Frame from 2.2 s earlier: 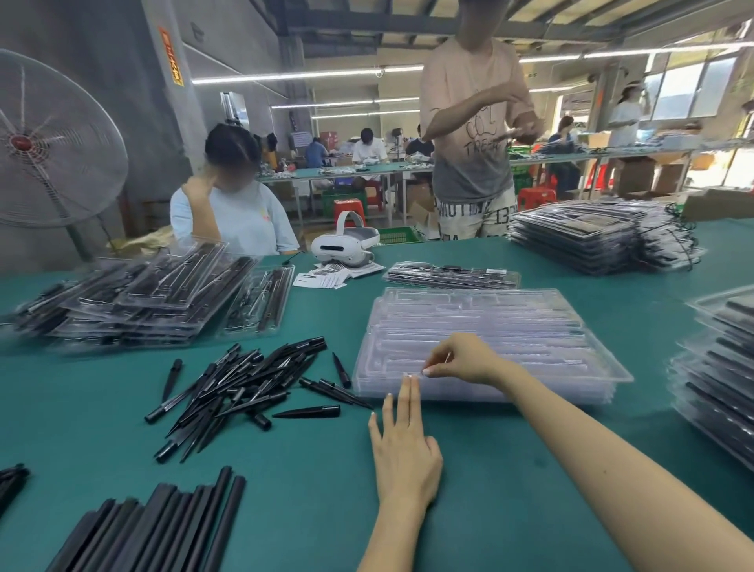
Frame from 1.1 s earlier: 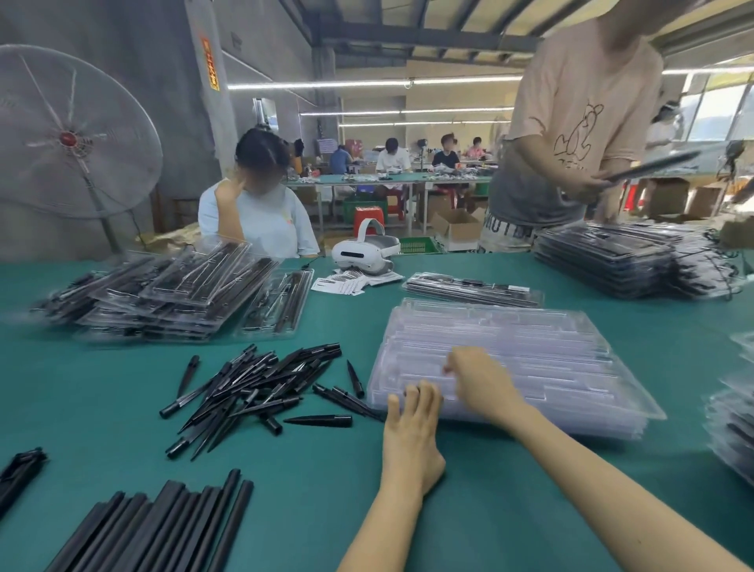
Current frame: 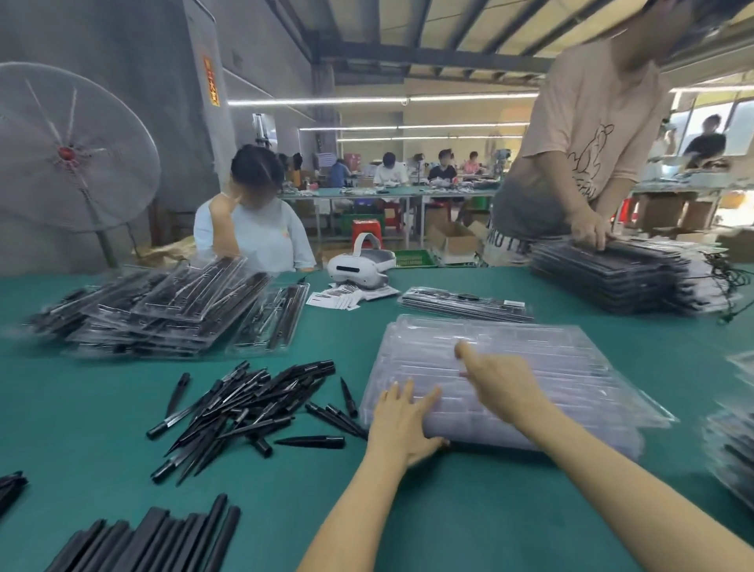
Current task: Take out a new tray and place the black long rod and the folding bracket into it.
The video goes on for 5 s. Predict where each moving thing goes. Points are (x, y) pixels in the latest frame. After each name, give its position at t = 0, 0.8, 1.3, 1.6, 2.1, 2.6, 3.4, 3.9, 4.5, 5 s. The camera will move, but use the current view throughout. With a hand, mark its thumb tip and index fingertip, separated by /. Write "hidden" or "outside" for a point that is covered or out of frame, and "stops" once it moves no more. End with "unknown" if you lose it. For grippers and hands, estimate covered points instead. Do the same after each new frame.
clear plastic clamshell tray: (518, 372) (554, 488) outside outside outside stops
long black rod: (213, 564) (213, 564) (213, 564) outside (384, 570) (456, 511) outside outside outside outside
left hand: (443, 435)/(437, 382) (306, 441)/(311, 400) (235, 558)/(215, 556) (221, 562)/(200, 551) (258, 544)/outside (322, 563)/(317, 558) outside outside/(281, 563) (242, 453)/(267, 431) outside
right hand: (461, 361)/(460, 344) outside/(477, 534) outside outside outside outside outside outside outside (619, 567)/outside

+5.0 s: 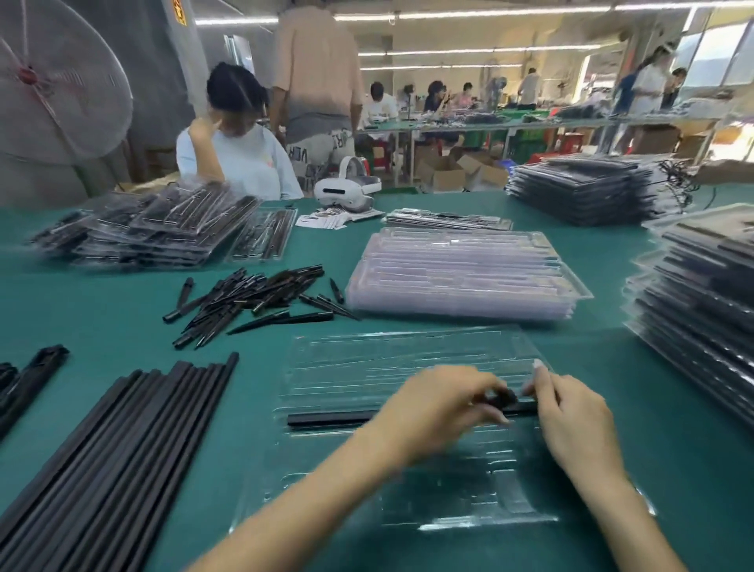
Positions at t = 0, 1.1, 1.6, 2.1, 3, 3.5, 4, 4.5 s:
short black pointed stake: (500, 400) (472, 468) stops
black folding bracket with cable: (18, 401) (18, 401) outside outside (244, 374) (210, 368) (318, 450) (386, 435)
left hand: (503, 414)/(507, 388) (376, 383)/(375, 348) (31, 429)/outside (33, 425)/(3, 434) (280, 241)/(288, 268) (146, 245)/(211, 267) (270, 332)/(288, 353) (320, 367)/(347, 367)
right hand: (534, 365)/(517, 397) (485, 405)/(484, 417) (454, 419)/(452, 423) (453, 418)/(450, 422) outside (506, 471)/(469, 491) (621, 231)/(633, 238) (589, 389)/(590, 393)

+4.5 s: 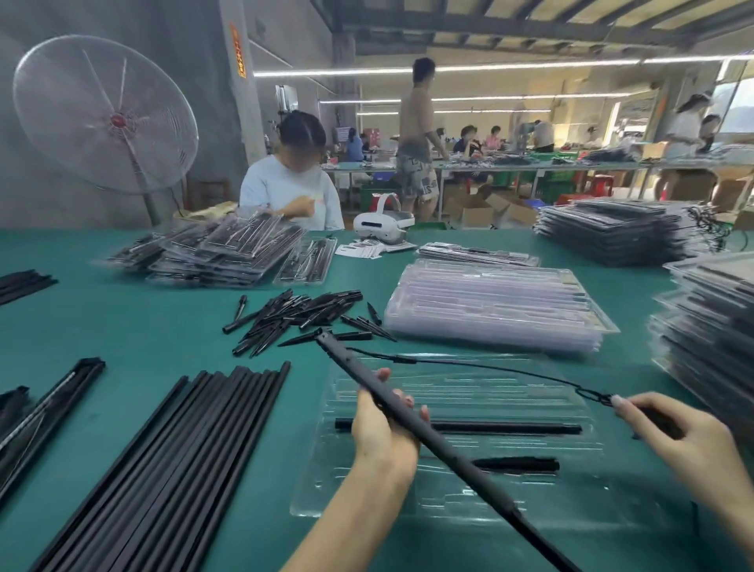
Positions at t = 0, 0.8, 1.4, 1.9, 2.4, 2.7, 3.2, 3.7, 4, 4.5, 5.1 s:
black folding bracket with cable: (426, 436) (446, 391) (432, 402) (421, 415) (440, 436) (439, 438) (446, 440) (452, 442) (455, 442) (454, 447) (462, 448)
left hand: (369, 375)/(394, 375) (413, 392)/(408, 386) (416, 422)/(418, 400) (402, 427)/(399, 426) (426, 439)/(419, 434) (441, 454)/(433, 458) (323, 438)/(341, 433) (343, 446)/(359, 446) (342, 446)/(359, 424) (345, 450)/(360, 425) (348, 433)/(362, 416)
right hand: (613, 409)/(614, 415) (597, 416)/(609, 442) (607, 412)/(610, 426) (606, 430)/(620, 452) (608, 424)/(625, 451) (599, 428)/(624, 454) (603, 428)/(622, 454) (602, 427)/(622, 459) (605, 430)/(622, 414) (631, 415)/(617, 434) (612, 433)/(605, 449)

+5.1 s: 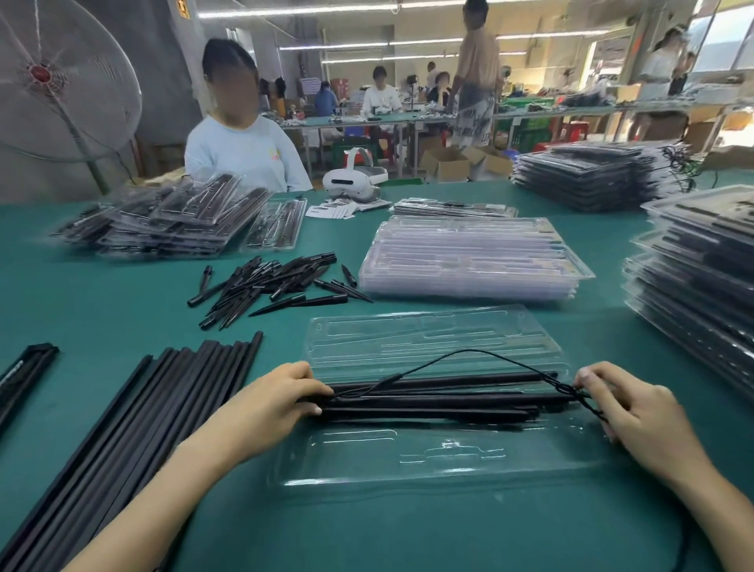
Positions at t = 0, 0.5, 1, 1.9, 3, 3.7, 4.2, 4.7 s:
black folding bracket with cable: (438, 407) (429, 405) (427, 404) (431, 407) (427, 402) stops
left hand: (325, 399)/(339, 381) (317, 413)/(315, 415) (301, 411)/(305, 400) (299, 399)/(304, 401) (303, 382)/(286, 387) (395, 424)/(402, 374) (389, 409)/(403, 381) (382, 409)/(396, 387)
right hand: (588, 377)/(581, 392) (536, 401)/(528, 396) (350, 415)/(354, 369) (294, 424)/(320, 395) (307, 382)/(321, 379) (519, 384)/(528, 383) (522, 404)/(515, 390) (514, 389)/(499, 380)

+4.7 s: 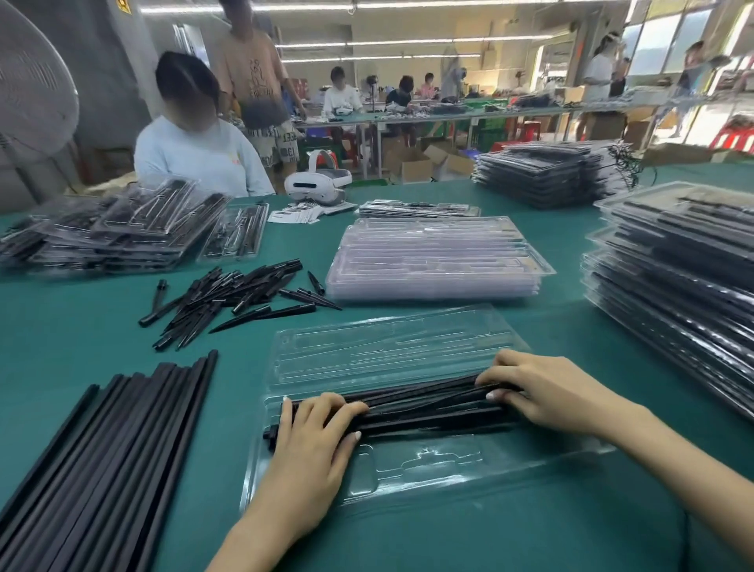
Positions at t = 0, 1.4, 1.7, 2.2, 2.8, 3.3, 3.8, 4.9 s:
left hand: (355, 424)/(369, 399) (364, 449)/(371, 395) (372, 424)/(380, 409) (431, 420)/(448, 382) (484, 422)/(482, 389) outside/(596, 554) (456, 427)/(413, 425) (438, 451)/(435, 445)
right hand: (487, 391)/(471, 382) (482, 386)/(492, 385) (523, 392)/(522, 398) (533, 403)/(539, 402) (585, 418)/(580, 404) (583, 404)/(577, 380) (576, 411)/(554, 397) (446, 458)/(439, 446)

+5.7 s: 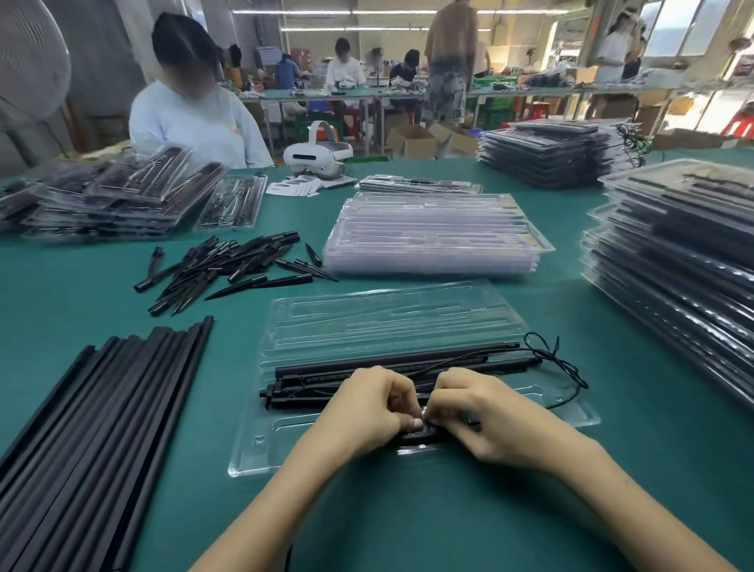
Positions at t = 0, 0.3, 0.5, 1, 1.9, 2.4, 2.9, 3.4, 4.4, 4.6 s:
left hand: (421, 420)/(415, 423) (420, 411)/(399, 408) (390, 438)/(353, 428) (324, 474)/(322, 495) (197, 382)/(274, 385) (304, 332)/(313, 336) (162, 272)/(232, 278) (116, 379)/(200, 352) (472, 392)/(465, 344) (471, 395)/(471, 349)
right hand: (434, 416)/(430, 422) (418, 422)/(440, 432) (422, 406)/(446, 427) (425, 409)/(451, 429) (415, 425)/(442, 436) (417, 416)/(445, 435) (418, 416)/(445, 432) (421, 415)/(444, 434) (574, 356)/(543, 346) (573, 345)/(563, 342)

